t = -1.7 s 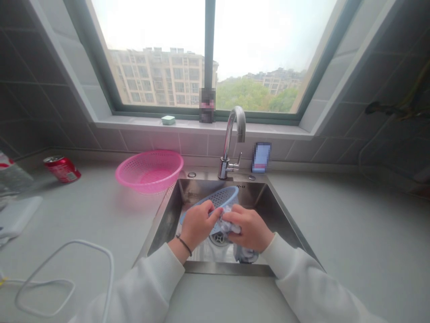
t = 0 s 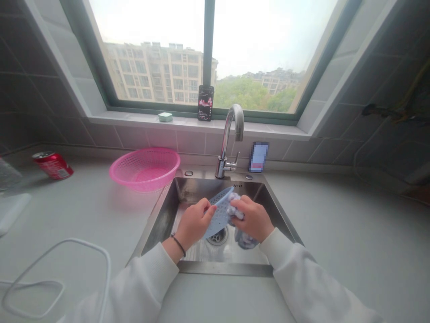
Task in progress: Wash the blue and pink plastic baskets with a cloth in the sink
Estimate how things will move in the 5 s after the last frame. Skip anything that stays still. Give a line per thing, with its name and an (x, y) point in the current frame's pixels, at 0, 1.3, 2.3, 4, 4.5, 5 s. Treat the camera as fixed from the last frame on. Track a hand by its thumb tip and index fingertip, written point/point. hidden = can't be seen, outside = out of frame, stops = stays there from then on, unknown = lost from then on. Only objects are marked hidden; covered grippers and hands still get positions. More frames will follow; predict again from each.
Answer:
blue plastic basket: (216, 212) (218, 208) (218, 207) (212, 200) (235, 215) (227, 204)
gray-white cloth: (238, 214) (239, 215) (244, 214) (248, 219) (256, 221) (264, 222)
left hand: (214, 206)/(209, 215) (216, 206)/(209, 215) (200, 189)/(198, 204) (190, 186)/(191, 200) (198, 217)/(195, 231) (189, 188)/(207, 193)
right hand: (233, 218)/(228, 209) (235, 218)/(230, 209) (240, 216)/(234, 206) (244, 208)/(237, 200) unknown

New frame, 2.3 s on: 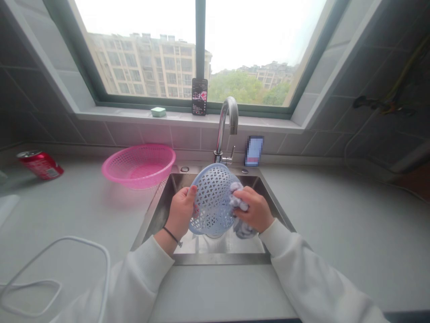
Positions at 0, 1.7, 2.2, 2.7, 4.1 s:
blue plastic basket: (214, 200) (208, 194) (230, 207) (223, 197) (222, 200)
gray-white cloth: (240, 206) (244, 211) (252, 212) (259, 213) (220, 194)
left hand: (196, 183)/(194, 198) (185, 181)/(188, 195) (194, 210)/(192, 224) (185, 183)/(204, 187) (201, 195)/(197, 183)

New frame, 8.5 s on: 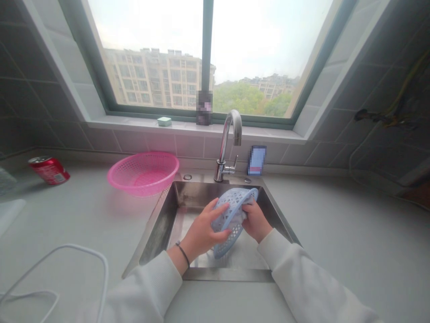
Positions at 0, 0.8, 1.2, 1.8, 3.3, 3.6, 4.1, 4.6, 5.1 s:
gray-white cloth: (240, 216) (237, 203) (231, 214) (229, 216) (241, 217) (232, 221) (242, 212) (244, 207) (241, 210)
left hand: (227, 232)/(228, 205) (226, 228)/(226, 203) (230, 223)/(214, 196) (227, 226)/(215, 194) (229, 243)/(218, 198) (226, 239)/(216, 197) (226, 244)/(219, 198) (230, 242)/(222, 198) (228, 237)/(224, 198)
right hand: (236, 205)/(235, 195) (230, 207)/(233, 196) (221, 219)/(219, 205) (220, 224)/(218, 211) (234, 205)/(233, 196) (223, 224)/(217, 210) (230, 213)/(228, 200) (236, 203)/(235, 195) (233, 206)/(232, 196)

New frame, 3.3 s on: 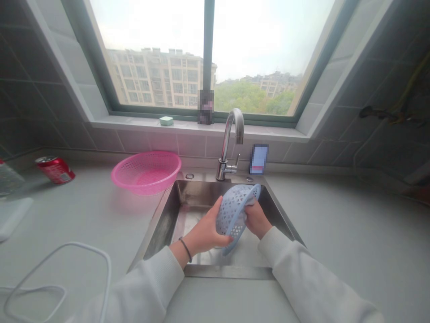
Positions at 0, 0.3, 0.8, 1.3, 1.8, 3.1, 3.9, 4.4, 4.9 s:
blue plastic basket: (236, 214) (237, 214) (237, 215) (236, 214) (238, 219) (239, 218) (237, 217) (235, 211) (238, 204)
gray-white cloth: (243, 215) (235, 220) (245, 211) (246, 206) (243, 209) (237, 211) (234, 218) (242, 214) (235, 227)
right hand: (236, 204)/(235, 195) (225, 222)/(220, 209) (232, 211)/(230, 199) (239, 202)/(237, 194) (235, 204)/(234, 195) (229, 215)/(228, 200) (225, 220)/(219, 210) (234, 206)/(234, 194) (226, 213)/(221, 201)

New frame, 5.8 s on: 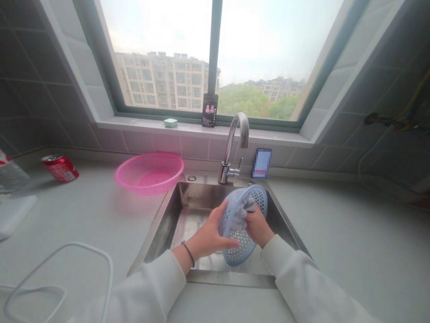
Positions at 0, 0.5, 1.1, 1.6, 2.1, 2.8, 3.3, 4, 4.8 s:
blue plastic basket: (243, 224) (238, 217) (235, 216) (238, 222) stops
gray-white cloth: (244, 210) (238, 208) (231, 226) (249, 204) (246, 212) (248, 206) (247, 210) (250, 204) (235, 227)
left hand: (239, 246)/(226, 200) (237, 236)/(217, 197) (233, 227)/(217, 194) (237, 247)/(226, 201) (234, 245)/(227, 201) (237, 242)/(221, 197) (234, 242)/(225, 200) (237, 243)/(222, 199) (237, 243)/(227, 200)
right hand: (234, 211)/(234, 200) (231, 215)/(230, 202) (226, 229)/(222, 224) (234, 210)/(235, 199) (235, 211)/(233, 201) (236, 210)/(238, 197) (236, 212)/(235, 200) (238, 209)/(241, 196) (226, 229)/(221, 214)

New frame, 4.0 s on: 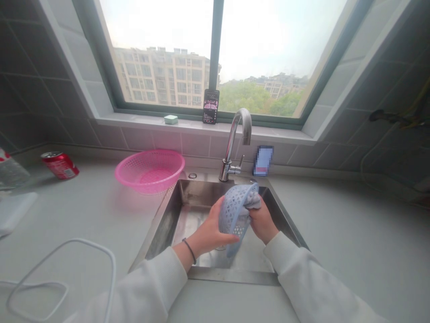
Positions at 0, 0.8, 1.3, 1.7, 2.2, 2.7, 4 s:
gray-white cloth: (252, 202) (236, 225) (237, 222) (241, 215) (235, 222) (246, 212) (236, 224)
right hand: (240, 207)/(242, 194) (227, 226)/(222, 212) (231, 225)/(224, 210) (231, 220)/(228, 205) (230, 226)/(224, 210) (242, 204)/(243, 194) (227, 226)/(222, 206)

